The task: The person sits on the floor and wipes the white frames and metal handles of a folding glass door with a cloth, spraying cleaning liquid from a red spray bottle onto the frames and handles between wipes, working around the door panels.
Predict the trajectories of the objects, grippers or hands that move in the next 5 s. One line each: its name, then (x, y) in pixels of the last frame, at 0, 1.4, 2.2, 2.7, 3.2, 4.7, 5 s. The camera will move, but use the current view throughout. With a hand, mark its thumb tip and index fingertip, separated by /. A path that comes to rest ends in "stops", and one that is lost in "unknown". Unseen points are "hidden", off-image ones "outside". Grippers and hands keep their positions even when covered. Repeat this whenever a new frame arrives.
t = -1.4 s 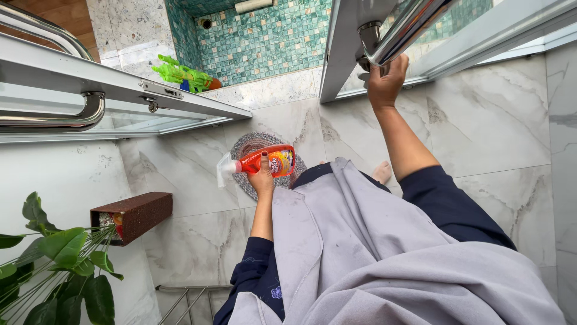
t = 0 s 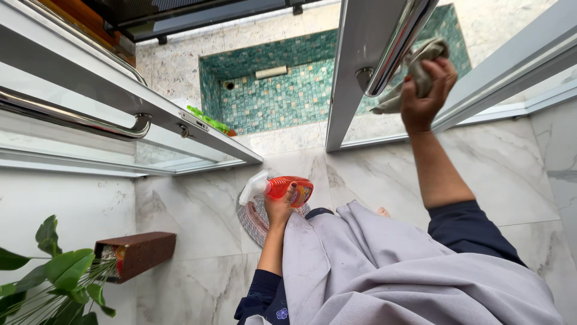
red spray bottle: (283, 189) (360, 145) (286, 155) (213, 123) (119, 56) (201, 158) (213, 158)
beige cleaning cloth: (413, 77) (289, 128) (245, 225) (239, 254) (236, 220) (195, 127) (186, 139)
left hand: (294, 184)/(287, 181) (301, 139)/(295, 121) (234, 222)/(235, 217) (225, 253)/(223, 251) (226, 221)/(219, 229) (240, 147)/(216, 135) (231, 154)/(212, 138)
right hand: (409, 82)/(419, 67) (367, 130)/(358, 102) (277, 134)/(259, 114) (195, 96)/(169, 71) outside (191, 185)/(164, 153) (200, 138)/(182, 123)

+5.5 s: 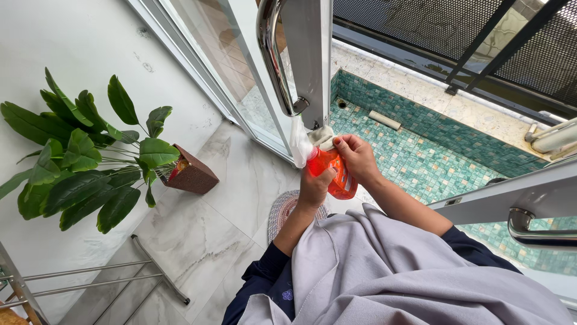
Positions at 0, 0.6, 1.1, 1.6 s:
red spray bottle: (327, 167) (297, 175) (285, 116) (286, 118)
beige cleaning cloth: (322, 138) (327, 121) (335, 61) hidden
left hand: (332, 169)/(327, 147) (302, 175)/(290, 156) (286, 122)/(282, 100) (288, 123)/(286, 103)
right hand: (340, 138)/(336, 140) (331, 115)/(334, 106) (333, 82)/(328, 74) unknown

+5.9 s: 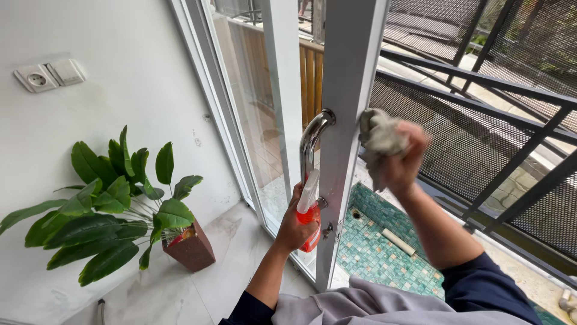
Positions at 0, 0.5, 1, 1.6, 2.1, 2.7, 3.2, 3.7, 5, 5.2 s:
red spray bottle: (308, 218) (314, 220) (308, 233) (283, 269) (268, 284) (258, 284) (247, 282) (244, 289) (259, 290) (258, 292)
beige cleaning cloth: (380, 140) hidden hidden (367, 188) (363, 209) (360, 230) (345, 228) (328, 268) (337, 213) (337, 264)
left hand: (314, 222)/(316, 196) (322, 227)/(322, 208) (314, 241)/(321, 222) (289, 276)/(294, 262) (272, 292)/(280, 270) (261, 294)/(266, 272) (251, 290)/(256, 264) (246, 295)/(252, 268) (261, 297)/(269, 277) (261, 297)/(269, 276)

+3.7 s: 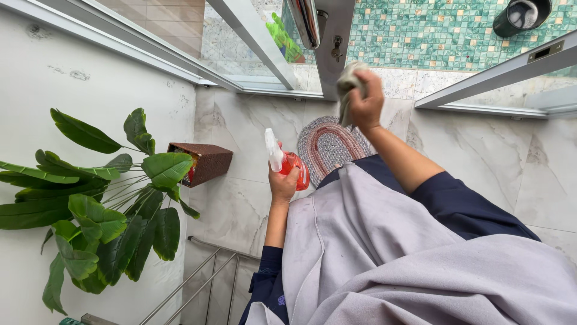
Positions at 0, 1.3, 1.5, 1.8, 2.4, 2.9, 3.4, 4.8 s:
red spray bottle: (289, 165) (303, 156) (304, 158) (301, 162) (299, 169) (316, 109) (316, 97) (302, 101)
beige cleaning cloth: (350, 88) (333, 20) (353, 75) (363, 84) (338, 81) (336, 79) (330, 72) (325, 93)
left hand: (296, 168)/(280, 145) (309, 159)/(301, 140) (309, 159)/(300, 138) (307, 165)/(296, 144) (304, 174)/(297, 160) (320, 114)/(318, 101) (318, 104)/(316, 85) (304, 107)/(303, 92)
right hand: (355, 88)/(354, 70) (352, 20)/(348, 6) (352, 61)/(348, 49) (372, 64)/(369, 60) (342, 80)/(342, 73) (338, 82)/(338, 72) (329, 77)/(328, 69) (322, 94)/(324, 86)

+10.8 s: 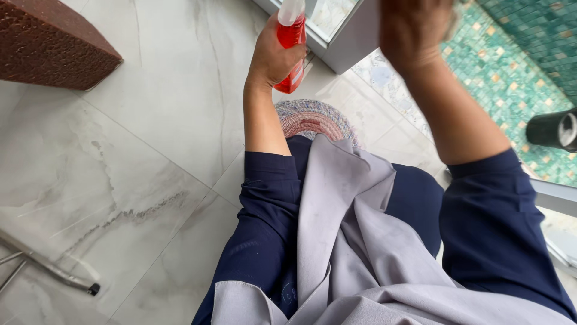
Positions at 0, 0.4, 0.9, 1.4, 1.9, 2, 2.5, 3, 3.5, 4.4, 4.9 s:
red spray bottle: (290, 41) (293, 51) (299, 51) (297, 48) (300, 45) (298, 43) (286, 41) (290, 39) (327, 68) (494, 217) (502, 240)
beige cleaning cloth: (449, 23) (353, 69) (344, 61) (348, 75) (365, 81) (336, 77) (385, 72) (369, 34) (408, 109) (520, 168) (555, 200)
left hand: (305, 44)/(296, 6) (309, 55)/(304, 15) (315, 47)/(310, 23) (313, 47)/(307, 31) (316, 40)/(311, 17) (316, 38)/(312, 15) (295, 42)/(295, 12) (294, 47)/(300, 20) (318, 82)/(341, 56) (494, 162)/(496, 157) (519, 203)/(528, 176)
right hand: (394, 11)/(385, 1) (330, 77)/(322, 60) (321, 66)/(315, 45) (326, 84)/(324, 64) (340, 88)/(347, 89) (318, 90)/(318, 82) (393, 70)/(399, 51) (372, 36)/(377, 30) (433, 93)/(446, 83) (494, 200)/(544, 191) (511, 230)/(548, 217)

